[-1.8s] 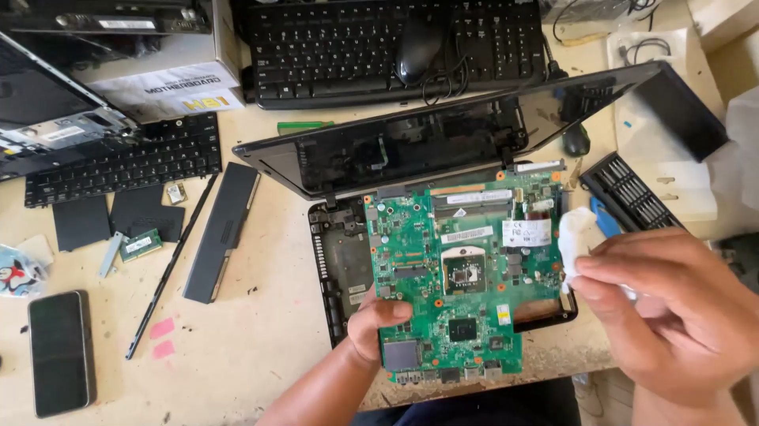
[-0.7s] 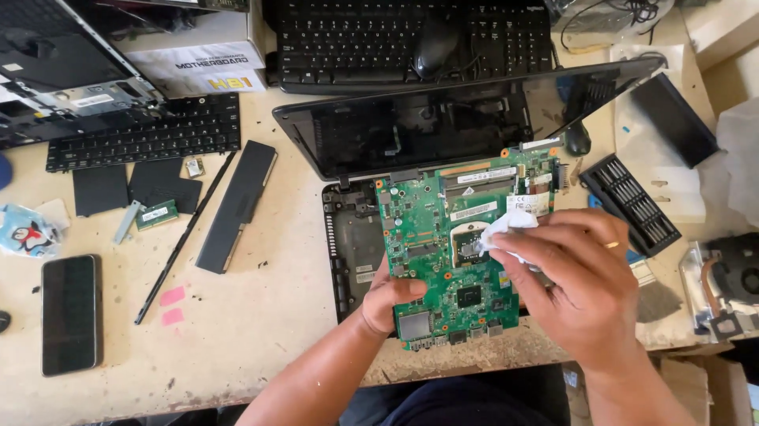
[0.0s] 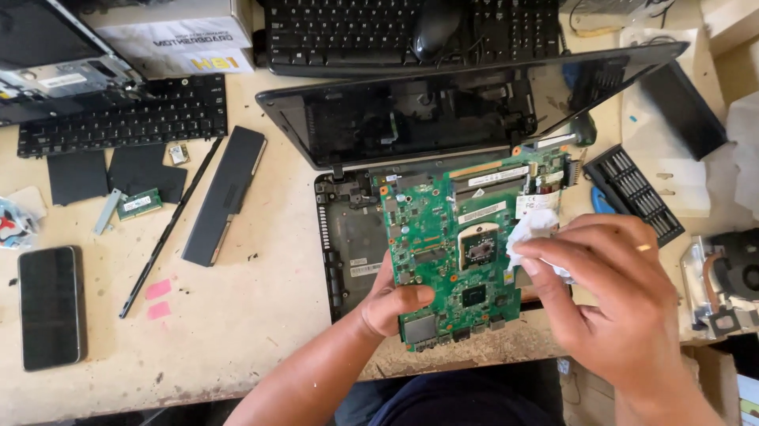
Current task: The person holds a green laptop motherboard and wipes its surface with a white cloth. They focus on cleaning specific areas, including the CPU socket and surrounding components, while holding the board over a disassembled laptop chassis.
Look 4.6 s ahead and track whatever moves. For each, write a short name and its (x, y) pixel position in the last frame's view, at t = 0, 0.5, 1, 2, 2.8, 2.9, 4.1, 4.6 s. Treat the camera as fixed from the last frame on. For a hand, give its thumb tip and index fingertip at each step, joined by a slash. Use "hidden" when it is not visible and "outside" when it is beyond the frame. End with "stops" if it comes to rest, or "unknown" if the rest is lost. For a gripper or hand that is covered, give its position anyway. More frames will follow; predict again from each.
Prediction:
white cloth: (533, 233) (529, 244) (523, 242) (512, 243) (505, 245) (506, 242) (505, 239) (509, 237)
left hand: (427, 288)/(417, 229) (440, 298)/(436, 244) (438, 297)/(437, 240) (427, 291)/(423, 228) (434, 296)/(426, 236) (431, 296)/(421, 234) (429, 294)/(422, 233) (429, 291)/(428, 226)
right hand: (528, 258)/(521, 249) (519, 268)/(512, 261) (513, 260)/(504, 249) (511, 271)/(501, 257) (502, 263)/(488, 253) (503, 260)/(493, 249) stops

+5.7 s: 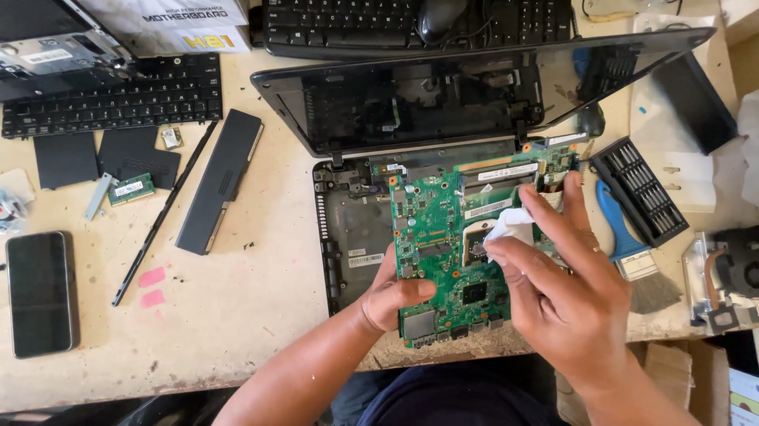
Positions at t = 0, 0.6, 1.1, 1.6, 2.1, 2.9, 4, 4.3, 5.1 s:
left hand: (431, 282)/(439, 228) (427, 280)/(429, 225) (431, 281)/(432, 224) (437, 281)/(451, 228) (434, 278)/(452, 228) (432, 282)/(456, 234) (431, 275)/(443, 238) (431, 277)/(446, 227) (427, 274)/(439, 222)
right hand: (506, 251)/(490, 243) (510, 243)/(495, 238) (507, 253)/(494, 245) (496, 255)/(490, 248) (491, 259)/(484, 251) (498, 263)/(484, 258) (499, 261)/(489, 251) (496, 260)/(488, 250) (492, 265)/(484, 253)

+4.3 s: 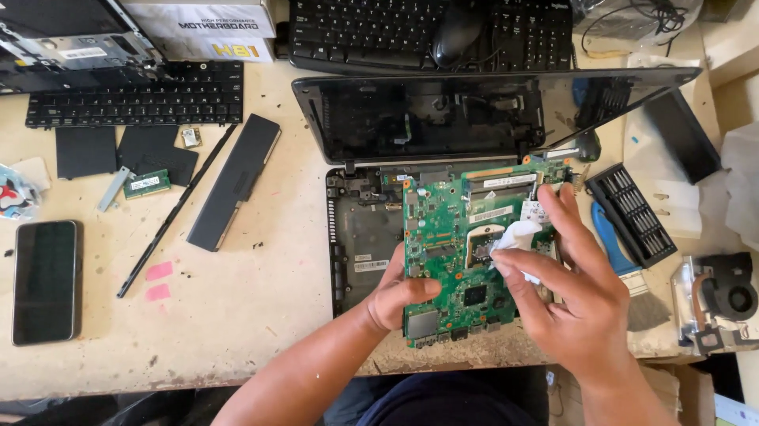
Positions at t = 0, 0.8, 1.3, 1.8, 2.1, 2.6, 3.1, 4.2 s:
white cloth: (516, 238) (512, 240) (511, 240) (535, 237) (530, 240) (519, 246) (516, 241) (516, 237)
left hand: (437, 282)/(453, 237) (434, 280)/(446, 231) (441, 278)/(455, 237) (413, 275)/(409, 236) (418, 274)/(426, 227) (428, 281)/(429, 227) stops
right hand: (505, 266)/(498, 255) (501, 269)/(495, 258) (500, 266)/(491, 258) (532, 274)/(534, 255) (521, 274)/(521, 255) (510, 274)/(494, 268) (513, 266)/(495, 261) (506, 261)/(497, 253)

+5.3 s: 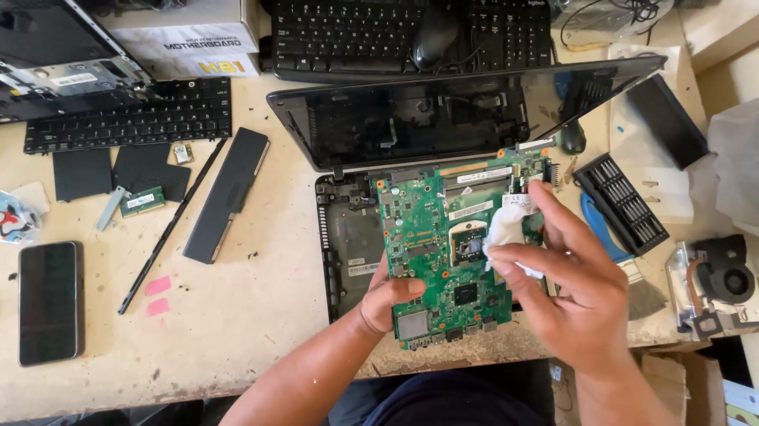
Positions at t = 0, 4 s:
white cloth: (505, 232) (603, 289)
right hand: (499, 263)/(500, 245) (588, 290)/(598, 293)

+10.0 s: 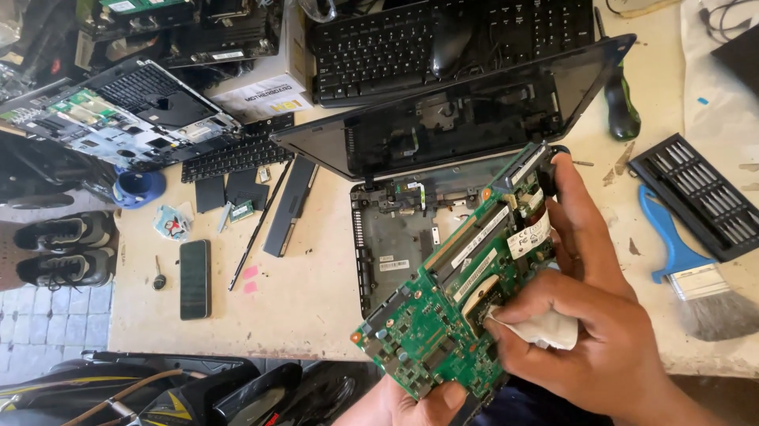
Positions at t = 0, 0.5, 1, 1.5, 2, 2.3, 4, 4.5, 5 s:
green laptop motherboard: (465, 296) (464, 292) (464, 288) (461, 292) (467, 294) (471, 289) hidden hidden (482, 304)
white cloth: (542, 329) (541, 329) (536, 327) (531, 340) (531, 354) (534, 346) (533, 361) (521, 360) (526, 361)
right hand: (492, 322)/(506, 328) (493, 324)/(502, 320) (490, 319)/(497, 310) (489, 321)/(497, 307) (503, 338)/(497, 315) (529, 329)/(509, 311) (523, 364)/(509, 332) (524, 367)/(507, 336) (539, 376)/(515, 340)

